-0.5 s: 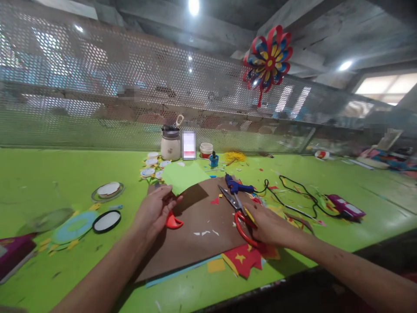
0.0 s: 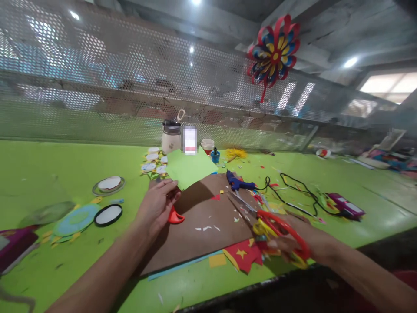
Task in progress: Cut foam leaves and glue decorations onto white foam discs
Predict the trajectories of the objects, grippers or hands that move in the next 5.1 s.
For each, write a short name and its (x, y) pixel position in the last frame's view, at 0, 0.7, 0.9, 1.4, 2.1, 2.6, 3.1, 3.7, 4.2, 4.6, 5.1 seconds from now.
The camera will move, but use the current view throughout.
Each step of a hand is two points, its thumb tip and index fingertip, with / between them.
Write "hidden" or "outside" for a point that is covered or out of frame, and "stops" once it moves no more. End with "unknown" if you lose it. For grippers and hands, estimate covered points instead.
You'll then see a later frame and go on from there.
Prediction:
light green foam sheet: (189, 167) (158, 146) (159, 146) (191, 156) (199, 161) (201, 166) (206, 166) (210, 175) (212, 173) (216, 176) (213, 178)
scissors with red and yellow handles: (264, 223) (217, 231) (213, 224) (224, 221) (228, 223) (231, 226) (230, 226) (232, 232) (232, 233) (229, 230) (228, 231)
left hand: (177, 183)/(173, 183) (161, 169)/(156, 168) (161, 164)/(155, 165) (183, 176)/(177, 180) (189, 180)/(183, 184) (192, 184)/(185, 188) (195, 186)/(188, 191) (196, 188)/(189, 192) (197, 189)/(191, 193) (200, 190)/(195, 195) (202, 191)/(194, 196)
right hand: (270, 245)/(255, 226) (211, 247)/(211, 230) (210, 237)/(206, 221) (221, 234)/(218, 221) (227, 233)/(223, 225) (226, 234)/(225, 230) (226, 232)/(224, 231) (225, 244)/(225, 231) (224, 249)/(224, 230) (223, 235)/(222, 232) (222, 232)/(220, 235)

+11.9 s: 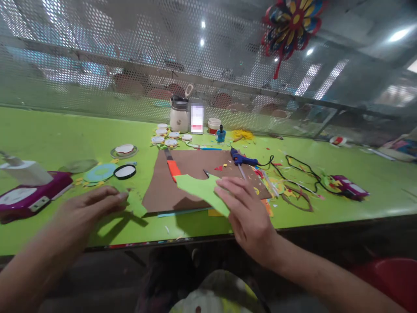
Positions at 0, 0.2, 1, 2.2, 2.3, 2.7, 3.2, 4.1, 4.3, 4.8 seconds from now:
light green foam sheet: (205, 190) (169, 234) (164, 215) (163, 218) (163, 218) (163, 218) (163, 218) hidden hidden hidden
scissors with red and yellow handles: (233, 198) (233, 198) (233, 198) (227, 194) (226, 196) (227, 198) (239, 183) (217, 167) (220, 167) (222, 171)
narrow green foam strip: (146, 197) (136, 206) (162, 169) (138, 180) (136, 181) (195, 164) (191, 168) (201, 188) (208, 181) (214, 180)
right hand: (229, 207)/(210, 190) (198, 262)/(181, 244) (185, 223)/(170, 215) (225, 211)/(217, 206) (234, 200)/(228, 201) (244, 210)/(229, 195) (240, 195)/(234, 184) (209, 171)/(204, 160) (212, 172)/(206, 159) (215, 173)/(209, 160)

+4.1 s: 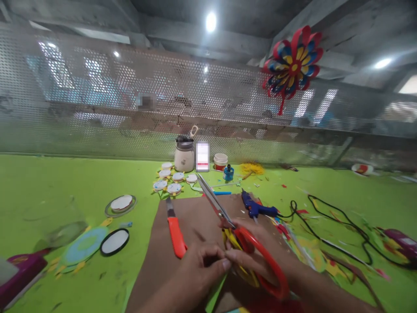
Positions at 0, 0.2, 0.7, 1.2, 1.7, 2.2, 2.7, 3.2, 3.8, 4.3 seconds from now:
scissors with red and yellow handles: (235, 232) (238, 229) (241, 232) (241, 231) (241, 234) (246, 228) (246, 228) (245, 227) (248, 220) (244, 238)
narrow green foam strip: (218, 290) (227, 268) (235, 265) (232, 270) (225, 281) (231, 271) (233, 269) (234, 269) (227, 249) (191, 207)
left hand: (236, 263)/(232, 272) (234, 264)/(230, 273) (235, 268)/(228, 279) (240, 272)/(228, 277) (237, 269)/(228, 274) (246, 274)/(232, 275) (245, 282)/(229, 271) (240, 281)/(233, 276) (234, 258)/(223, 260) (198, 214)/(193, 217)
right hand: (227, 256)/(219, 230) (232, 256)/(222, 228) (236, 255)/(225, 227) (232, 257)/(226, 231) (236, 253)/(228, 231) (242, 246)/(233, 223) (241, 243)/(234, 224) (239, 241)/(234, 224) (240, 235)/(238, 234) (241, 243)/(235, 252)

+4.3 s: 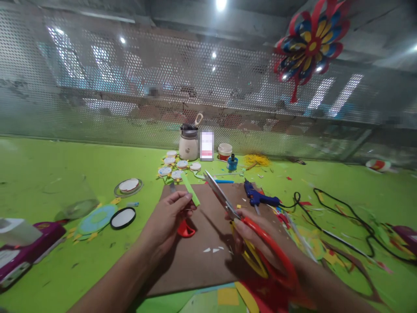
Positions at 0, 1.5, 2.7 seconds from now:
scissors with red and yellow handles: (240, 220) (238, 244) (237, 244)
right hand: (237, 224)/(231, 233) (231, 257)/(227, 249) (228, 254)/(224, 247)

